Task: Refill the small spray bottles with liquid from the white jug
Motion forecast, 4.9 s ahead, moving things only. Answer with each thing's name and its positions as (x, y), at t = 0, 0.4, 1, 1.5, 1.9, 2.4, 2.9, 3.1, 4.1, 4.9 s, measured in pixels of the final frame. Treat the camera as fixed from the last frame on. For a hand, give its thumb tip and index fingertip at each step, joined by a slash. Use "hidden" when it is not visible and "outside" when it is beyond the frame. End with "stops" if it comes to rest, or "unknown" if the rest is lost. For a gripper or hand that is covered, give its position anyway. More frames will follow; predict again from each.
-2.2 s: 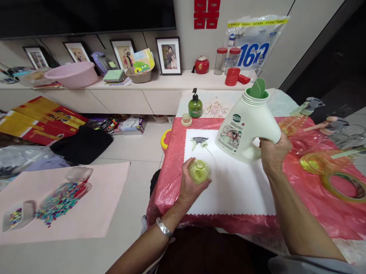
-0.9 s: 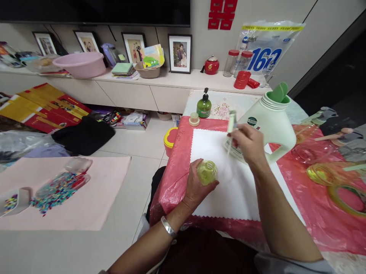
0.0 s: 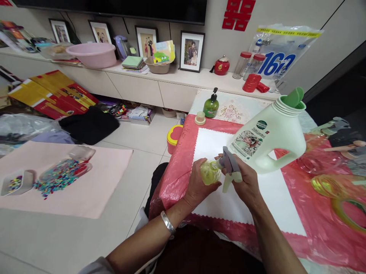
grey and pale green trigger spray head: (230, 165) (227, 166) (229, 162) (224, 166) (222, 166) (218, 168) (214, 169) (216, 170) (212, 167) (211, 167)
right hand: (224, 167)/(219, 158) (221, 168)/(214, 158) (225, 165)/(216, 158) (221, 168)/(212, 161) (220, 169)/(211, 161) (220, 170)/(214, 162) (218, 171)/(215, 163) (219, 173)/(216, 164) (218, 171)/(214, 165) (211, 170)/(212, 166)

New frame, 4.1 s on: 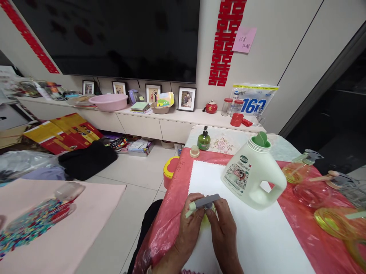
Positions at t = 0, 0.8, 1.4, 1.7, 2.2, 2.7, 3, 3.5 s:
small clear yellow spray bottle: (205, 218) (205, 218) (205, 218) (205, 217) (205, 218) (204, 219) (202, 215) (285, 230)
grey and pale green trigger spray head: (204, 203) (204, 203) (204, 203) (204, 204) (204, 204) (204, 203) (202, 202) (323, 227)
left hand: (202, 205)/(203, 200) (203, 206)/(204, 202) (202, 206)/(203, 203) (202, 205)/(204, 203) (203, 205)/(206, 204) (200, 204)/(203, 201) (199, 206)/(198, 200) (204, 222)/(204, 210)
right hand: (210, 207)/(207, 201) (204, 207)/(205, 202) (203, 209)/(205, 203) (208, 209)/(204, 203) (207, 210)/(203, 202) (205, 208)/(205, 205) (206, 208)/(206, 205) (312, 230)/(307, 226)

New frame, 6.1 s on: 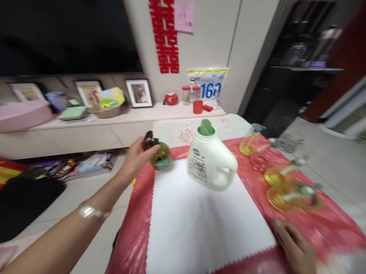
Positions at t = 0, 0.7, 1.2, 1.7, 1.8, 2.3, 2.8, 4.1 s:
round green pump bottle: (160, 156) (163, 219) (163, 217) (162, 218) (163, 219) (163, 219) (164, 221) (170, 216)
black pump head: (150, 140) (159, 210) (161, 209) (162, 208) (163, 207) (160, 204) (159, 209) (245, 184)
left hand: (162, 146)/(157, 143) (173, 222)/(160, 200) (170, 218)/(162, 203) (173, 222)/(160, 202) (174, 222)/(159, 202) (172, 221)/(157, 202) (173, 221)/(161, 203) (179, 224)/(160, 202)

